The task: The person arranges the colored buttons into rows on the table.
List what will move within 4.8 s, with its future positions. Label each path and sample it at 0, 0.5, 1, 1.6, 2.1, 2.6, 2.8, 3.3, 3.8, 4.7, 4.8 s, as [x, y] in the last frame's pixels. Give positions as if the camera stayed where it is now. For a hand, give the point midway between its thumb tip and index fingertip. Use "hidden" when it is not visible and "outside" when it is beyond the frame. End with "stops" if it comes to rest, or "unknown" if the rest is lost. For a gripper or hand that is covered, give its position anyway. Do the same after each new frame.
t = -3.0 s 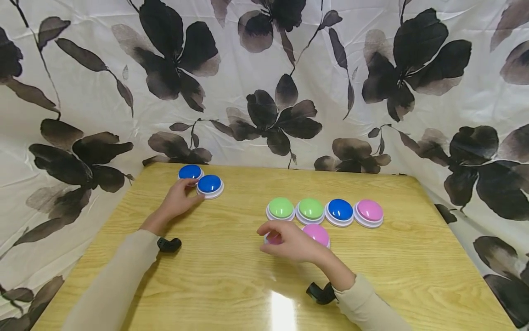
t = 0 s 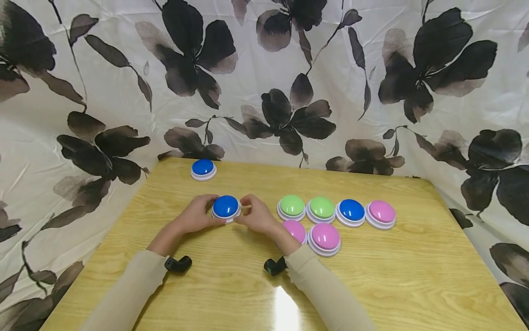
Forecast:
blue button with white base: [226, 208] [227, 210] [227, 210] [226, 209] [237, 205] [266, 211] [278, 213] [304, 219] [329, 228] [354, 231] [356, 231]
left hand: [217, 207] [218, 210] [218, 210] [218, 209] [228, 205] [256, 211] [268, 212] [294, 218] [317, 225] [342, 227] [344, 228]
right hand: [230, 209] [225, 209] [224, 209] [223, 209] [233, 206] [262, 213] [275, 214] [302, 219] [325, 227] [349, 231] [351, 231]

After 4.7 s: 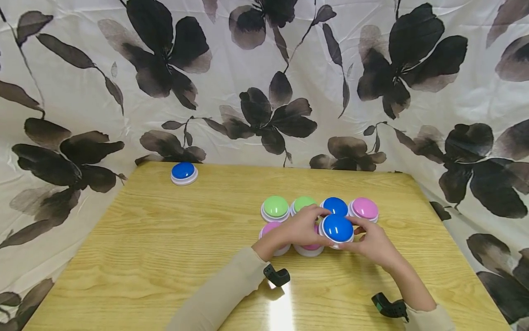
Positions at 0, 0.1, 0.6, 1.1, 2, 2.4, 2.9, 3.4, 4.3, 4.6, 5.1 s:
blue button with white base: [337, 230] [339, 230] [342, 231] [342, 235] [343, 237] stops
left hand: [325, 227] [327, 227] [330, 227] [330, 232] [332, 236] [332, 236] [333, 236] [332, 235] [295, 214] [268, 209] [232, 201]
right hand: [332, 230] [334, 230] [337, 230] [335, 234] [337, 237] [337, 236] [338, 237] [337, 236] [332, 225] [315, 222] [301, 227]

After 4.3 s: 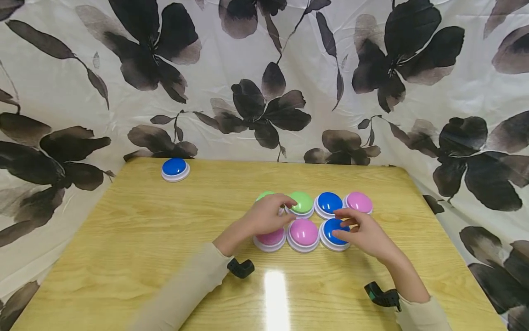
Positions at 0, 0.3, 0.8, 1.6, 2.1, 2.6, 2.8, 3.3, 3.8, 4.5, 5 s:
blue button with white base: [174, 168] [174, 168] [174, 168] [174, 168] [174, 168] [174, 170] [175, 170] [175, 169] [175, 171] [176, 176] [179, 185]
left hand: [288, 210] [261, 205] [224, 197] [178, 189] [161, 176] [163, 167] [166, 166] [169, 165] [168, 169] [169, 174] [172, 182]
right hand: [325, 221] [308, 218] [293, 223] [286, 225] [277, 222] [267, 216] [265, 213] [256, 212] [248, 214] [233, 215] [223, 216]

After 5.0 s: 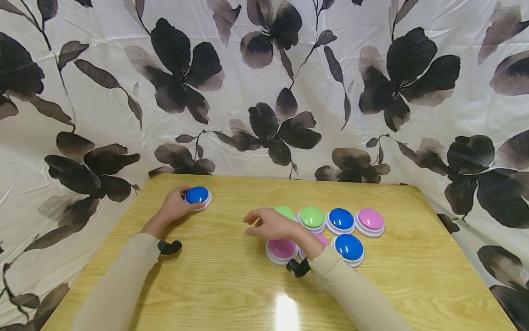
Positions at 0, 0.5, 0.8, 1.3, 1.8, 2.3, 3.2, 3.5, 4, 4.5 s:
blue button with white base: [198, 197] [202, 206] [203, 211] [207, 221] [211, 229] [212, 229] [231, 208] [252, 207] [293, 208] [325, 214]
left hand: [191, 195] [195, 204] [196, 210] [201, 220] [204, 228] [204, 230] [223, 210] [243, 208] [281, 209] [314, 214]
right hand: [238, 225] [226, 233] [224, 232] [218, 224] [211, 229] [211, 231] [228, 209] [247, 208] [288, 210] [320, 215]

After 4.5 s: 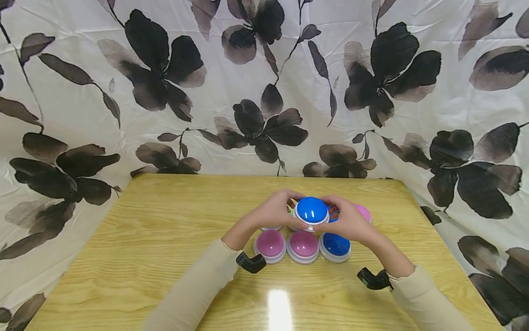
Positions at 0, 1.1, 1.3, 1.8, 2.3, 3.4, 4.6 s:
blue button with white base: [312, 211] [353, 226] [360, 228] [368, 232] [368, 237] [368, 243] [367, 244]
left hand: [301, 212] [341, 224] [347, 226] [356, 230] [356, 233] [357, 240] [355, 242]
right hand: [307, 212] [347, 225] [353, 228] [361, 232] [362, 237] [362, 242] [360, 244]

